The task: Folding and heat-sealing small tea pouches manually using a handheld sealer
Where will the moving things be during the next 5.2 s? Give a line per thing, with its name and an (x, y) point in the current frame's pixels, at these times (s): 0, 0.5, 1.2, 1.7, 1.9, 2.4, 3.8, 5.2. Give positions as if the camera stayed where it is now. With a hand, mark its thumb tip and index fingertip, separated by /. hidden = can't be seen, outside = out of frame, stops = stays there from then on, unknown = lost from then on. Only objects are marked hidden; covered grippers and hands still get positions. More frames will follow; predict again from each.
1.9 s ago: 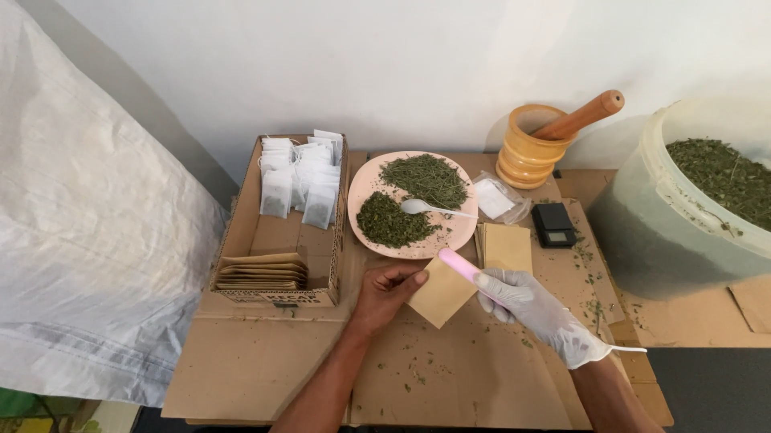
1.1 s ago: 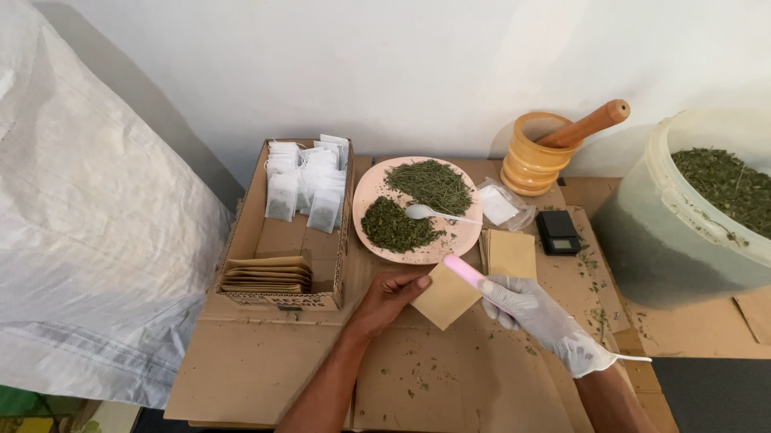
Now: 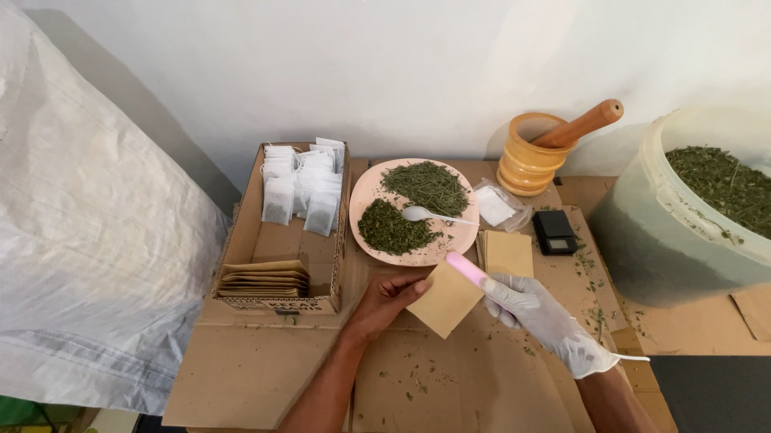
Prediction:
right hand: (481, 273)/(490, 313) (481, 272)/(489, 308) (480, 277)/(489, 312) (480, 277)/(490, 314) (479, 276)/(489, 315) (477, 275)/(487, 312) (475, 279)/(473, 291) (476, 284)/(484, 263)

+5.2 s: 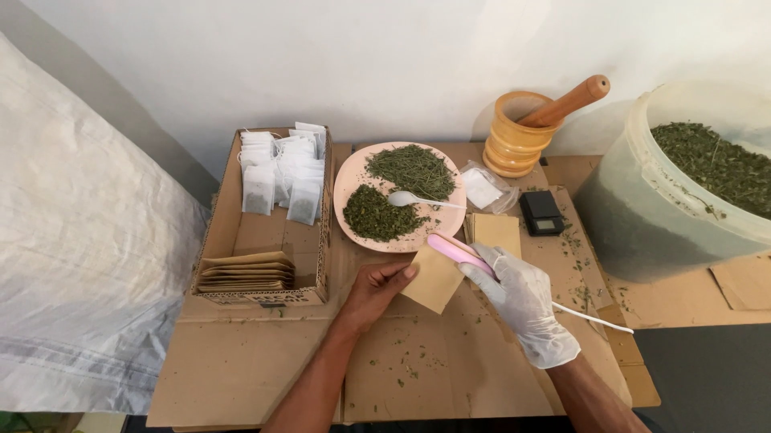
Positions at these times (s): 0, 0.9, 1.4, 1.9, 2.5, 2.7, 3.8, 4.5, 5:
brown paper pouch: (435, 278) (435, 278) (434, 279) (434, 277) (433, 277) (433, 276) (428, 265) (417, 252) (421, 253)
pink handheld heat sealer: (478, 262) (479, 263) (477, 262) (474, 261) (472, 259) (472, 260) (524, 260) (568, 291) (553, 293)
left hand: (417, 266)/(429, 258) (416, 267)/(429, 258) (414, 264)/(427, 258) (415, 265)/(426, 256) (414, 263)/(426, 258) (414, 265)/(425, 260) (404, 261)/(415, 257) (393, 255)/(402, 249) (394, 258)/(402, 252)
right hand: (465, 270)/(472, 248) (464, 268)/(473, 246) (464, 268)/(472, 246) (464, 267)/(474, 245) (463, 267)/(473, 246) (463, 267)/(472, 246) (504, 267)/(522, 231) (552, 299)/(578, 276) (540, 278)/(552, 265)

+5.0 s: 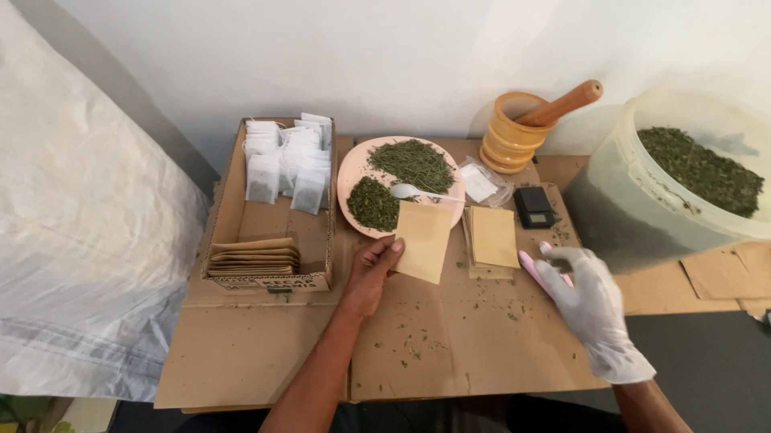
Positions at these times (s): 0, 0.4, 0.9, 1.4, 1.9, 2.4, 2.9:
brown paper pouch: (422, 242) (423, 222) (424, 218) (402, 215) (378, 211) (266, 221) (266, 235)
pink handheld heat sealer: (549, 277) (560, 292) stops
left hand: (397, 247)/(404, 241) (400, 236)/(406, 227) (399, 233)/(407, 222) (400, 231)/(409, 213) (337, 216)/(351, 215) (248, 210)/(257, 203) (238, 234)/(253, 239)
right hand: (536, 264)/(546, 253) (474, 237)/(462, 231) (448, 218)/(451, 215) (417, 237)/(421, 227) (428, 231)/(431, 201) (475, 277)/(467, 266) (471, 286)/(461, 276)

